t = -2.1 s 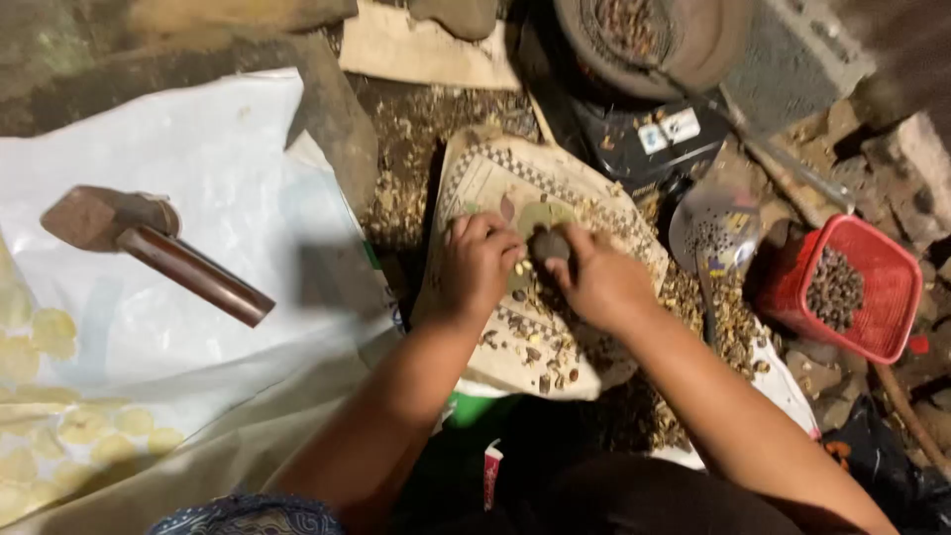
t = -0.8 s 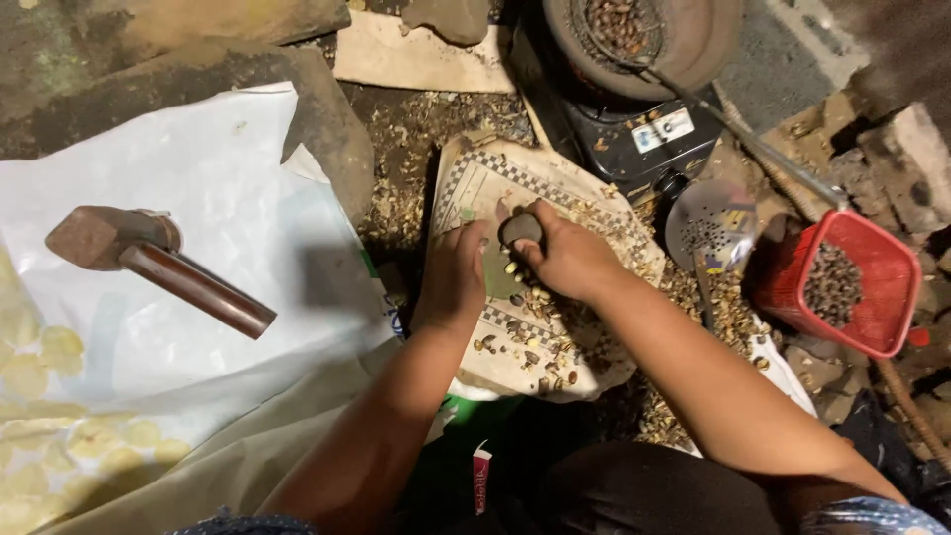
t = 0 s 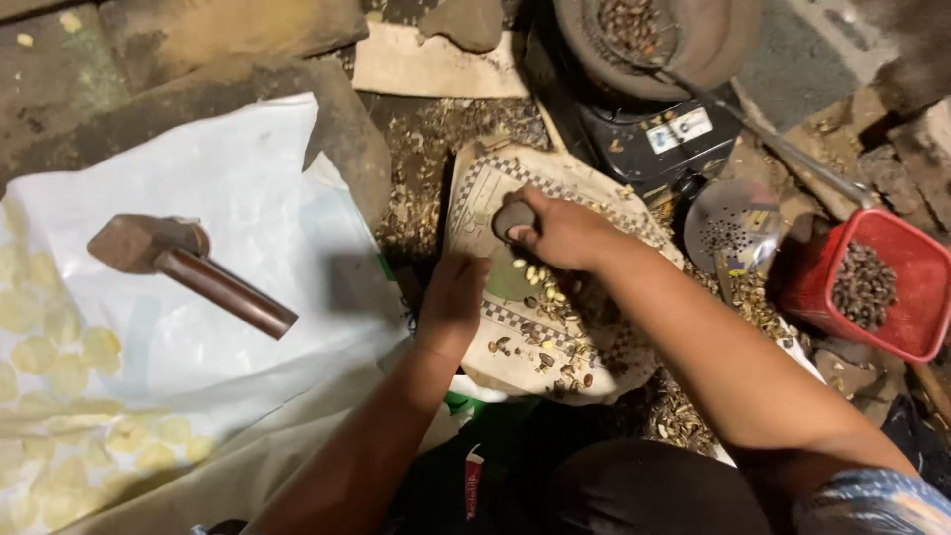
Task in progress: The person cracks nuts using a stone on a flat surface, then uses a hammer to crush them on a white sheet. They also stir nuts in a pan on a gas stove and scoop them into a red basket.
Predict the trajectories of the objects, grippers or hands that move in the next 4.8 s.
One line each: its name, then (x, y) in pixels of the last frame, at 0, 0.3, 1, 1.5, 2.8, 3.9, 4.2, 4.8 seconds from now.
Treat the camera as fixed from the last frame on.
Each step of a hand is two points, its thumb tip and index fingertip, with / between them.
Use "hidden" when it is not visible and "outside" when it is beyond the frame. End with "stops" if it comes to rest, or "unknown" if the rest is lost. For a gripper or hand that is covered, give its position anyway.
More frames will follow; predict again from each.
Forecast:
round grey stone: (513, 220) (514, 230) (518, 229) (560, 236) (595, 238) stops
left hand: (483, 282)/(485, 275) (477, 257)/(483, 242) (490, 267)/(484, 227) (498, 289)/(495, 278) (506, 326)/(493, 287) (538, 329)/(544, 329) (542, 353)/(544, 342) (534, 280)/(529, 283)
right hand: (519, 236)/(517, 205) (515, 243)/(519, 217) (527, 249)/(527, 214) (561, 250)/(569, 218) (523, 257)/(525, 246) (601, 313)/(589, 307) (574, 301)/(576, 294) (588, 281)/(568, 314)

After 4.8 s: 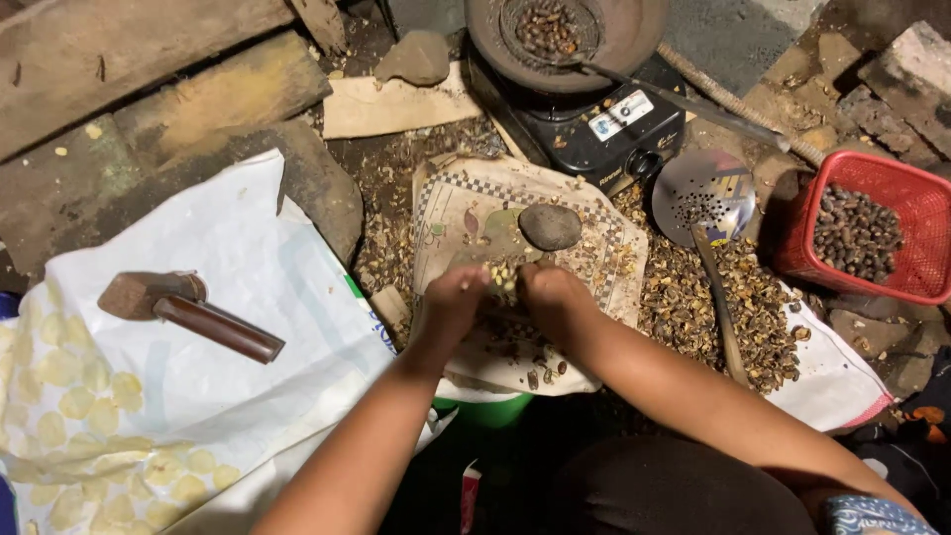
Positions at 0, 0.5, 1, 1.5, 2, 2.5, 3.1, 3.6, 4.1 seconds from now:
hammer with brown handle: (186, 312) (186, 312) (186, 312) (186, 312) (186, 312) (186, 312) (186, 312) (234, 277) (184, 89)
handful of pale yellow kernels: (502, 276) (496, 284) (471, 310) (439, 292) (456, 298) (445, 290) (209, 221) hidden hidden
left hand: (491, 274)/(490, 278) (475, 265)/(485, 268) (476, 280)/(483, 289) (430, 257)/(445, 239) (456, 268)/(463, 272) (440, 256)/(448, 264) (174, 195)/(197, 173) (179, 250)/(185, 240) (233, 219)/(228, 208)
right hand: (531, 266)/(521, 300) (524, 287)/(521, 284) (502, 271)/(502, 269) (512, 270)/(509, 265) (518, 291)/(516, 278) (535, 295)/(536, 290) (311, 272)/(315, 257) (228, 285)/(262, 258) (218, 135)/(225, 121)

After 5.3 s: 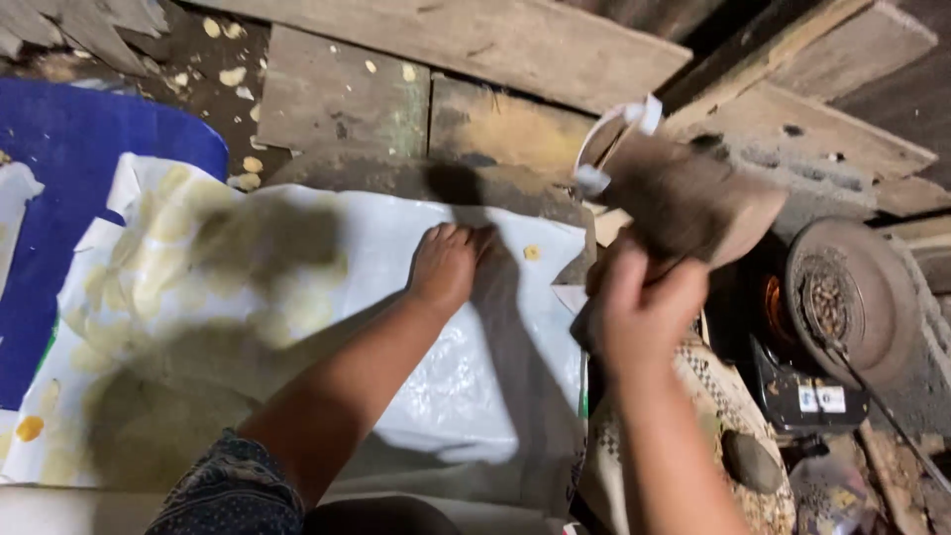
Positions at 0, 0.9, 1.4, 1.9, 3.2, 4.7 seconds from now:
hammer with brown handle: (669, 223) (551, 243) (627, 142) (504, 220) (634, 136) (510, 253)
left hand: (475, 245)/(475, 239) (440, 256)/(448, 242) (458, 218)/(457, 209) (436, 230)/(443, 213) (470, 270)/(463, 261) (401, 251)/(403, 238)
right hand: (612, 245)/(623, 276) (537, 245)/(564, 242) (581, 166)/(609, 182) (500, 217)/(525, 218) (596, 178)/(629, 200) (502, 274)/(529, 264)

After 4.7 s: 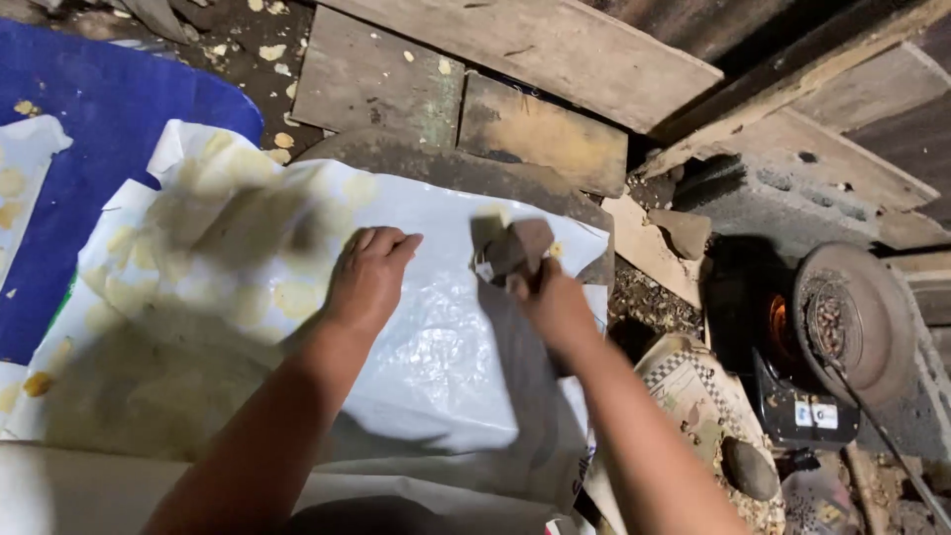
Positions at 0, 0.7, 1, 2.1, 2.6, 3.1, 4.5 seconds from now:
hammer with brown handle: (526, 265) (606, 193) (480, 238) (473, 249) (485, 219) (545, 145) (540, 405)
long-handled wire strainer: (857, 401) (857, 401) (857, 401) (857, 401) (857, 401) (857, 401) (926, 497)
left hand: (417, 255)/(420, 242) (439, 236)/(435, 234) (398, 289)/(397, 275) (366, 279)/(366, 268) (385, 261)/(392, 247) (420, 224)/(415, 171) unknown
right hand: (515, 284)/(542, 276) (546, 234)/(555, 239) (476, 266)/(501, 261) (469, 263)/(497, 254) (479, 243)/(510, 229) (510, 167)/(537, 179) (937, 515)/(939, 520)

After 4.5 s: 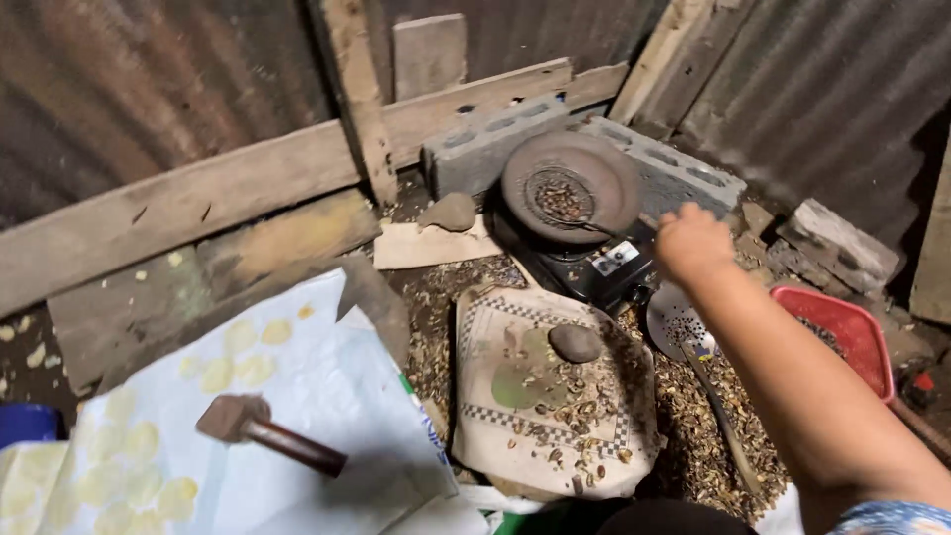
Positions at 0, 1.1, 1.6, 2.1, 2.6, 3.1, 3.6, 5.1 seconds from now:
round grey stone: (575, 343) (575, 343) (575, 343) (575, 343) (575, 343) (593, 349) (584, 372) (552, 375)
long-handled wire strainer: (620, 236) (600, 247) stops
handful of brown roasted nuts: (559, 199) hidden (583, 177) (565, 200) (510, 332) hidden hidden hidden
right hand: (645, 238)/(663, 236) (544, 197)/(552, 197) (578, 172)/(568, 174) (558, 207)/(561, 205) (544, 316)/(543, 305) (597, 372)/(583, 334) (585, 391)/(587, 357) (553, 383)/(552, 358)

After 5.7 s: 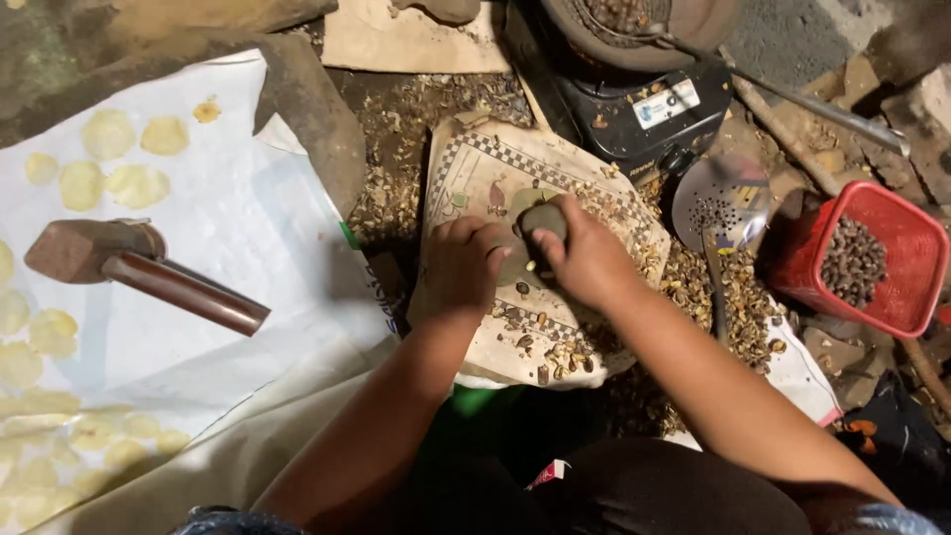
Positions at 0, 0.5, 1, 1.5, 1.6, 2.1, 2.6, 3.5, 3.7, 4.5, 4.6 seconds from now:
round grey stone: (542, 227) (543, 236) (531, 240) (509, 248) (519, 243) (519, 243) (516, 230) (512, 243) (495, 262) (471, 247) (472, 242)
left hand: (508, 255)/(503, 238) (504, 254)/(506, 238) (496, 250)/(495, 237) (496, 264)/(487, 243) (492, 263)/(488, 246) (495, 257)/(489, 246) (480, 259)/(482, 251) (493, 262)/(487, 251) (473, 263)/(477, 251) (466, 267)/(448, 225) (464, 268)/(450, 223)
right hand: (541, 239)/(554, 207) (536, 246)/(552, 220) (528, 257)/(538, 230) (519, 267)/(518, 227) (523, 258)/(525, 216) (523, 261)/(528, 229) (519, 239)/(522, 211) (515, 259)/(522, 223) (502, 275)/(506, 237) (485, 260)/(484, 218) (485, 253)/(487, 214)

